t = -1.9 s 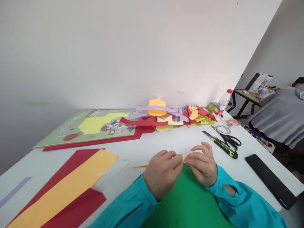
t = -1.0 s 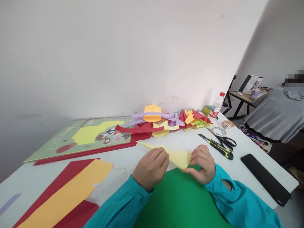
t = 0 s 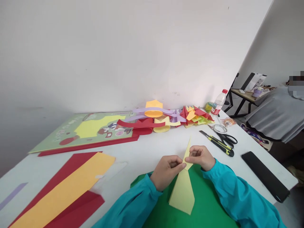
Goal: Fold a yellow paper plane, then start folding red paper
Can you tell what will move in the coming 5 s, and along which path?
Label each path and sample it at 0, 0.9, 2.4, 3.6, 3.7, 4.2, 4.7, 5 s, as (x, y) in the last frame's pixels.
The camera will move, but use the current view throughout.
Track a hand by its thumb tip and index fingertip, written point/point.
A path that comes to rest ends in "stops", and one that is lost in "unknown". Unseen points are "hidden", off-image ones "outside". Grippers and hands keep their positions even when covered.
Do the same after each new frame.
yellow paper plane: (183, 184) (184, 172) (187, 169) (175, 178) (174, 178) (173, 180) stops
left hand: (189, 165)/(184, 170) (181, 169)/(177, 174) (186, 186)/(186, 178) (170, 195)/(172, 201) (169, 194)/(171, 200) (167, 191)/(168, 200) (166, 190)/(166, 200) (166, 190)/(167, 197)
right hand: (184, 162)/(189, 156) (190, 148)/(195, 149) (194, 159)/(203, 140) (176, 197)/(178, 194) (176, 195)/(178, 193) (176, 189)/(179, 189) stops

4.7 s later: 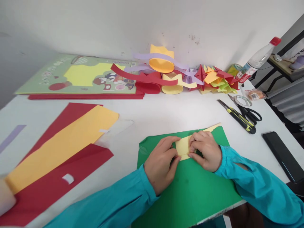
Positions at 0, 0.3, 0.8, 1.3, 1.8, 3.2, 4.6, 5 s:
left hand: (178, 155)/(177, 163) (179, 156)/(179, 161) (182, 163)/(188, 161) (183, 165)/(187, 161) (181, 165)/(186, 162) (179, 168)/(184, 165) (183, 164)/(190, 160) (181, 164)/(187, 162)

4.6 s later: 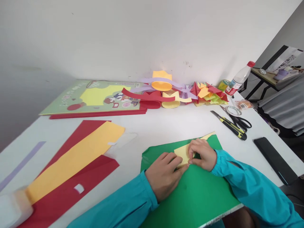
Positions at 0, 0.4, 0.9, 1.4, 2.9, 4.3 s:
yellow paper plane: (184, 153) (184, 153) (184, 153) (185, 154) (185, 148) (192, 144)
left hand: (181, 171)/(187, 167) (179, 171)/(185, 169) (174, 176)/(181, 173) (170, 178)/(179, 175) (182, 161)/(187, 162) (189, 148)/(194, 148)
right hand: (187, 163)/(191, 159) (188, 163)/(191, 159) (188, 163)/(192, 160) (190, 163)/(193, 162) (189, 161)/(189, 160) (194, 147)/(190, 146)

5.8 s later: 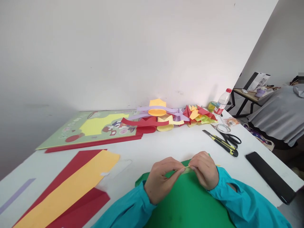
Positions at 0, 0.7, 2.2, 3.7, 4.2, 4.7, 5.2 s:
yellow paper plane: (187, 168) (183, 169) (185, 152) (163, 139) (159, 134) (153, 134) (155, 135)
left hand: (184, 169)/(188, 173) (186, 171)/(188, 167) (175, 157)/(174, 166) (174, 148)/(171, 161) (174, 146)/(174, 150) (177, 149)/(176, 150) (178, 149)/(177, 150)
right hand: (192, 168)/(188, 169) (193, 170)/(187, 171) (202, 160)/(200, 142) (185, 165)/(183, 173) (187, 162)/(186, 169) (186, 166)/(184, 167) (188, 163)/(187, 171)

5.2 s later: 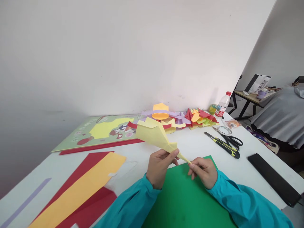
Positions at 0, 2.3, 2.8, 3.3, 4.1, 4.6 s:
yellow paper plane: (158, 137) (212, 159) (209, 160) (208, 154) (205, 157) (206, 157)
left hand: (180, 150)/(179, 152) (187, 167)/(192, 156) (184, 167)/(188, 151) (187, 166)/(189, 154) (187, 166)/(185, 154) (189, 166)/(186, 161)
right hand: (189, 164)/(189, 172) (198, 159)/(192, 149) unknown

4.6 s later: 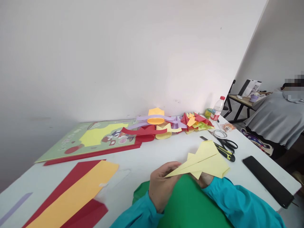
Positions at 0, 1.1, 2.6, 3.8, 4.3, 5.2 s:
yellow paper plane: (201, 162) (209, 154) (205, 151) (201, 152) (204, 148) (203, 147)
left hand: (185, 172)/(181, 166) (181, 165)/(182, 159) (186, 173)/(186, 164) (197, 169)/(195, 177) (195, 179)/(195, 188) (190, 181)/(191, 192)
right hand: (191, 169)/(184, 163) (197, 159)/(194, 148) (192, 170)/(188, 155) (193, 162)/(192, 164) (195, 157)/(197, 159) (195, 156)/(198, 156)

